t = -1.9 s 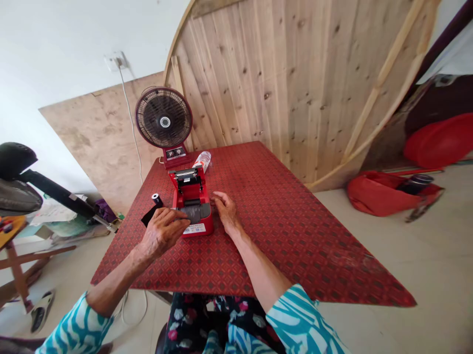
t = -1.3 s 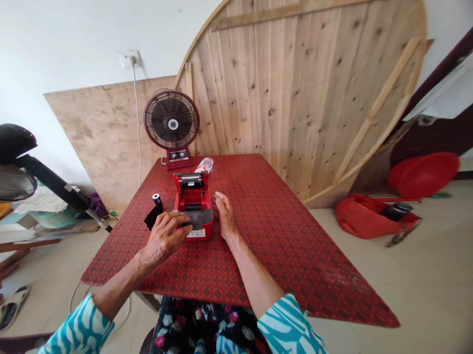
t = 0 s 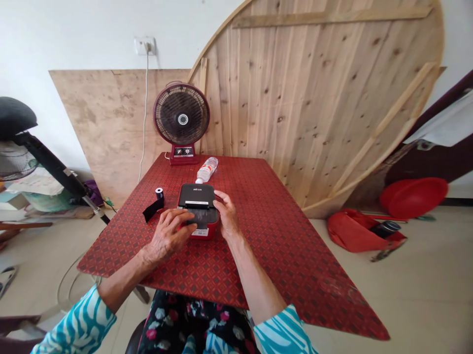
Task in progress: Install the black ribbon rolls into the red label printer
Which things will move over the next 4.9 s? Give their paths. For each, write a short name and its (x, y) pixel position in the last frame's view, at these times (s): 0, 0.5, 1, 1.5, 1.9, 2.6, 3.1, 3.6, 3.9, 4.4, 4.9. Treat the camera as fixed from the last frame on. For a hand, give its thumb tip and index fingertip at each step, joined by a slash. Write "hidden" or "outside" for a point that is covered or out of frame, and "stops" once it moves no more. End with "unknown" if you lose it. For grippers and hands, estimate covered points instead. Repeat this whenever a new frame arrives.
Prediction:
black ribbon roll with white core: hidden hidden hidden hidden hidden (197, 201) (197, 197) (200, 192) (189, 184) (176, 176) (178, 181)
left hand: (189, 230)/(196, 227) (184, 200)/(180, 190) (182, 206)/(185, 191) (180, 212)/(184, 192) (181, 213)/(183, 190) (181, 211)/(186, 197) (196, 203)/(199, 202) (194, 202)/(199, 197) (178, 190)/(181, 182) (175, 179)/(173, 176) (163, 182)/(163, 179)

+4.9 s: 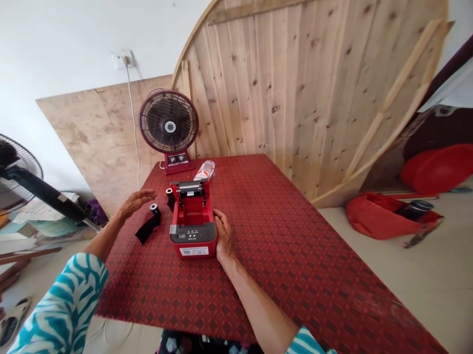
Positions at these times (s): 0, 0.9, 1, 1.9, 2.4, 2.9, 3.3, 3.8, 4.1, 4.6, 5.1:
black ribbon roll with white core: (155, 213) (159, 219) (160, 220) (174, 246) (178, 239) (188, 208) (192, 216) (191, 213) (186, 214) (190, 215) (192, 216)

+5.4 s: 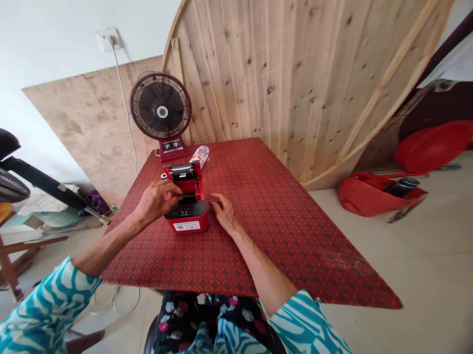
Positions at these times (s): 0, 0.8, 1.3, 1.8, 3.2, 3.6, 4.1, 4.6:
red label printer with black lid: (186, 202) (186, 202) (186, 202) (187, 205) (194, 208) (193, 207) (191, 204) (188, 204)
left hand: (180, 196)/(181, 197) (184, 224)/(185, 220) (182, 229)/(184, 221) (182, 230)/(185, 221) (171, 207)/(173, 190) (170, 211)/(173, 189) (171, 210)/(173, 188) (171, 203)/(175, 201)
right hand: (213, 203)/(208, 196) (212, 202)/(208, 197) (204, 171)/(203, 164) (201, 190)/(202, 188) (209, 195)/(208, 190) (210, 199)/(208, 194) (208, 199)/(207, 195) (209, 199)/(204, 193)

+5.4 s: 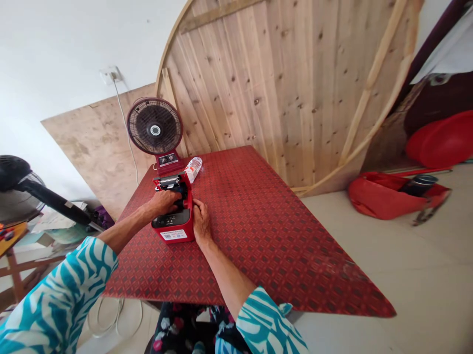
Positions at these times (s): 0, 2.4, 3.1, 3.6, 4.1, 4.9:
red label printer with black lid: (174, 212) (185, 215) (185, 214) (174, 212) stops
black ribbon roll with white core: hidden hidden (127, 208) (178, 202) (190, 198) (170, 196)
black ribbon roll with white core: (174, 199) (142, 206) stops
right hand: (197, 206)/(192, 201) (196, 209)/(197, 205) (196, 208)/(197, 203) (185, 204)/(183, 195) (186, 202)/(187, 189) (203, 197)/(200, 195)

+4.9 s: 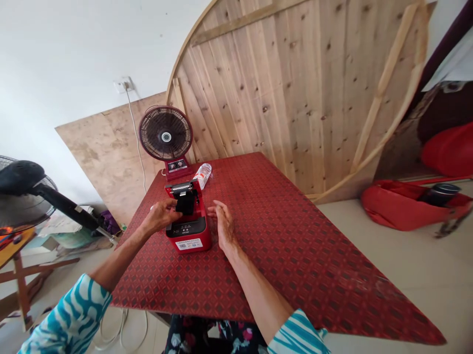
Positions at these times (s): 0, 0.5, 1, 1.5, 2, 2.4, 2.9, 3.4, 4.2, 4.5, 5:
red label printer with black lid: (188, 219) (188, 219) (188, 219) (188, 219) (188, 219) (188, 219) (187, 223) (189, 225) (191, 226) (192, 224) (198, 224)
black ribbon roll with white core: (185, 204) (189, 207) (187, 211) (188, 215) (187, 220) (186, 221) hidden hidden hidden hidden hidden
left hand: (180, 214)/(182, 209) (185, 216)/(182, 212) (186, 215)/(186, 212) (182, 218)/(182, 218) (182, 240)/(185, 239) (181, 242)/(185, 240) (181, 243)/(186, 240) (173, 211)/(173, 204) (173, 223)/(177, 209) (173, 223)/(177, 208) (177, 224)/(182, 208)
right hand: (218, 205)/(214, 202) (215, 207)/(211, 205) (214, 209)/(211, 206) (214, 211)/(210, 206) (213, 211)/(210, 208) (209, 192)/(207, 186) (202, 200)/(204, 191) (202, 209)/(202, 196) (204, 209)/(207, 196) (204, 208)/(206, 194) (213, 206)/(217, 200)

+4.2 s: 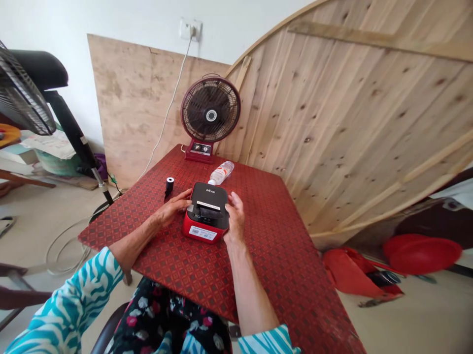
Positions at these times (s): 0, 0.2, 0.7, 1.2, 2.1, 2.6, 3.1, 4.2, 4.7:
black ribbon roll with white core: hidden hidden hidden hidden (213, 202) (213, 202) (213, 201) (187, 172) (189, 180)
left hand: (192, 204)/(196, 190) (193, 203)/(197, 189) (198, 207)/(202, 192) (196, 210)/(201, 191) (196, 204)/(198, 193) (221, 194)/(222, 194) (215, 206)/(217, 206) (188, 170)/(186, 162) (187, 171)/(182, 167)
right hand: (226, 205)/(231, 193) (226, 203)/(231, 190) (234, 206)/(235, 200) (234, 213)/(230, 208) (232, 213)/(227, 207) (231, 211)/(227, 203) stops

